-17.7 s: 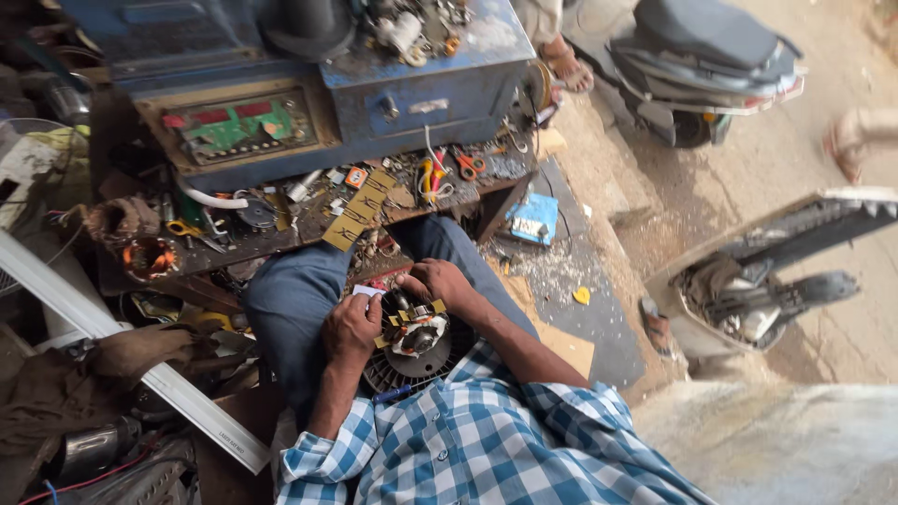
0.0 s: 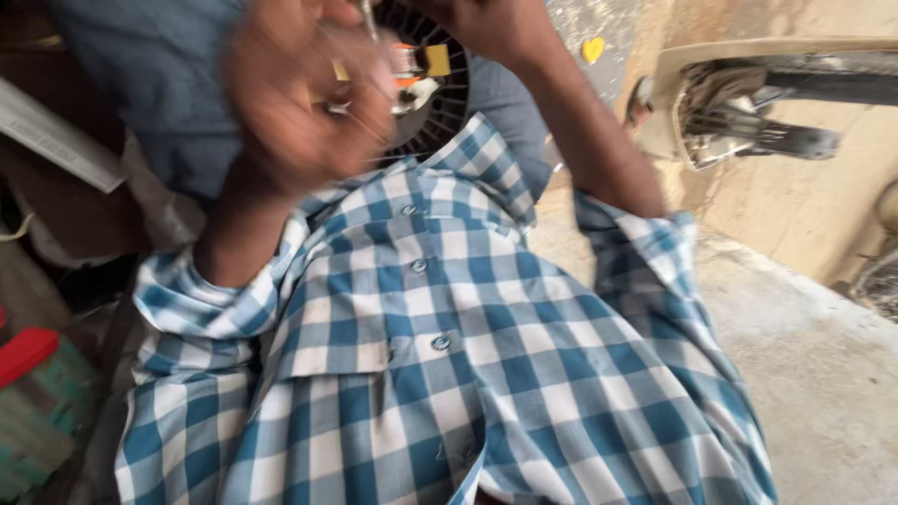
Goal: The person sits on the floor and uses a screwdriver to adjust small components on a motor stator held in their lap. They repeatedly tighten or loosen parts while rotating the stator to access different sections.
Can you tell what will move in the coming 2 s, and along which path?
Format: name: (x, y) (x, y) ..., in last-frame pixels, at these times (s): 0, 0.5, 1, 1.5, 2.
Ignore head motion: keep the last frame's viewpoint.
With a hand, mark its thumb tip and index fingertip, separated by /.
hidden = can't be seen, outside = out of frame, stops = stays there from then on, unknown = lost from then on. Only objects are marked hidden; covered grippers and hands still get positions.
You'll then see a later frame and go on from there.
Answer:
left hand: (369, 34)/(363, 35) (404, 61)/(384, 28) unknown

